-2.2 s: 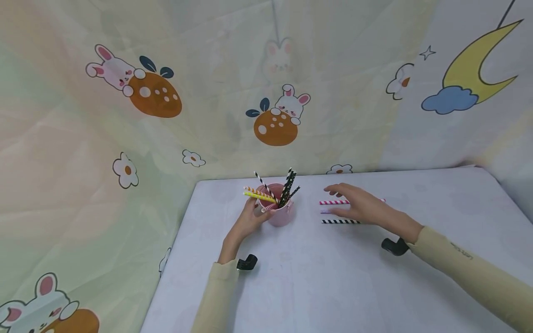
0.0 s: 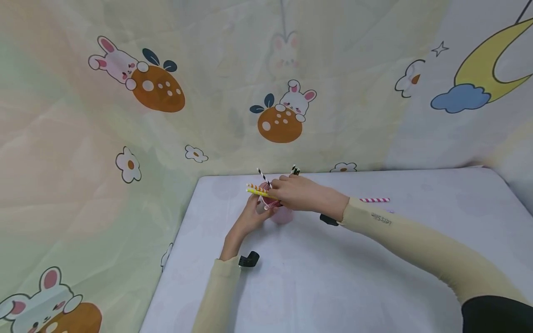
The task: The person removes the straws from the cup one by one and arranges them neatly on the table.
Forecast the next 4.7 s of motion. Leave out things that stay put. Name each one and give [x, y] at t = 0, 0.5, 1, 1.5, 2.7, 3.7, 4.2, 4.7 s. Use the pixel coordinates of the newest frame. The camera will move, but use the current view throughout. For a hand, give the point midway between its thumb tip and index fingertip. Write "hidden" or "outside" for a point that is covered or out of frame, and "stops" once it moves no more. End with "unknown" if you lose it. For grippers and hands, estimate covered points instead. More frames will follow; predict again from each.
red and white striped straw: [272, 205] [268, 204] [268, 204] [270, 201] [304, 175] [353, 212] [361, 223] [362, 230]
right hand: [277, 201] [275, 205] [275, 207] [273, 203] [308, 174] [353, 216] [357, 227] [357, 229]

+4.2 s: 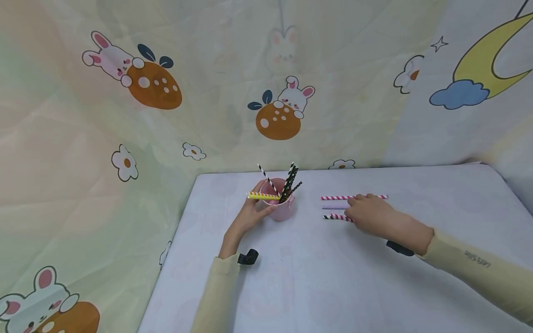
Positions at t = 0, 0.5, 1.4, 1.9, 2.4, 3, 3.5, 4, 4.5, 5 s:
right hand: [356, 223] [356, 226] [355, 227] [352, 225] [334, 210] [315, 187] [291, 187] [275, 197] [267, 200] [268, 200]

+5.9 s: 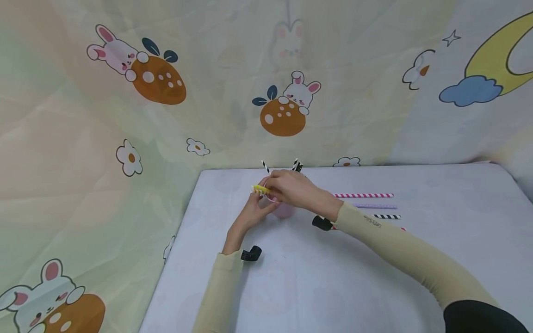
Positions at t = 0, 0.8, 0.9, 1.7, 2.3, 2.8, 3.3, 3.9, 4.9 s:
yellow straw: [267, 191] [280, 171] [285, 168] [336, 189] [361, 221] [368, 236] stops
right hand: [272, 193] [284, 173] [288, 172] [341, 197] [362, 226] [363, 237] [361, 239] [366, 240] [357, 238]

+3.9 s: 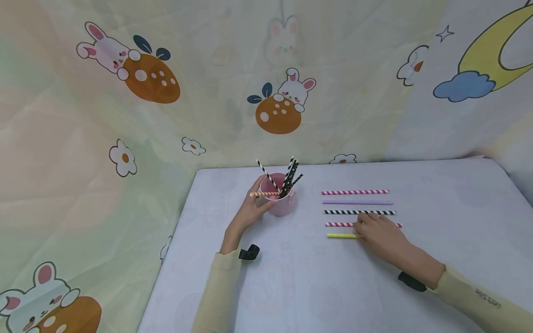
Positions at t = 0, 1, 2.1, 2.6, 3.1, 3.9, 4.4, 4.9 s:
right hand: [363, 236] [354, 234] [309, 196] [291, 184] [277, 185] [271, 194] stops

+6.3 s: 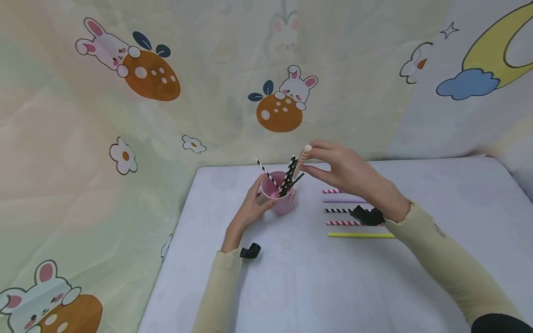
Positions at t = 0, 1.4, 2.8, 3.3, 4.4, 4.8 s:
orange and white striped straw: [301, 163] [336, 214] [369, 251] stops
right hand: [304, 171] [338, 218] [366, 252] [367, 253] [346, 232] [331, 202]

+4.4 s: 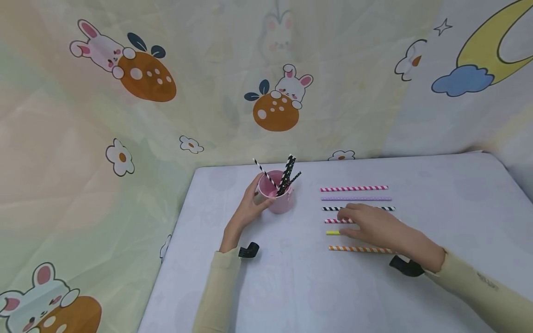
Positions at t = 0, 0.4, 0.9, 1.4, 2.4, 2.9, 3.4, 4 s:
thin black patterned straw: [293, 180] [293, 180] [293, 180] [293, 180] [292, 181] [293, 178] [299, 172] [325, 157]
right hand: [344, 230] [329, 200] [309, 187] [297, 183] [292, 185] [294, 180] [304, 169] [336, 154]

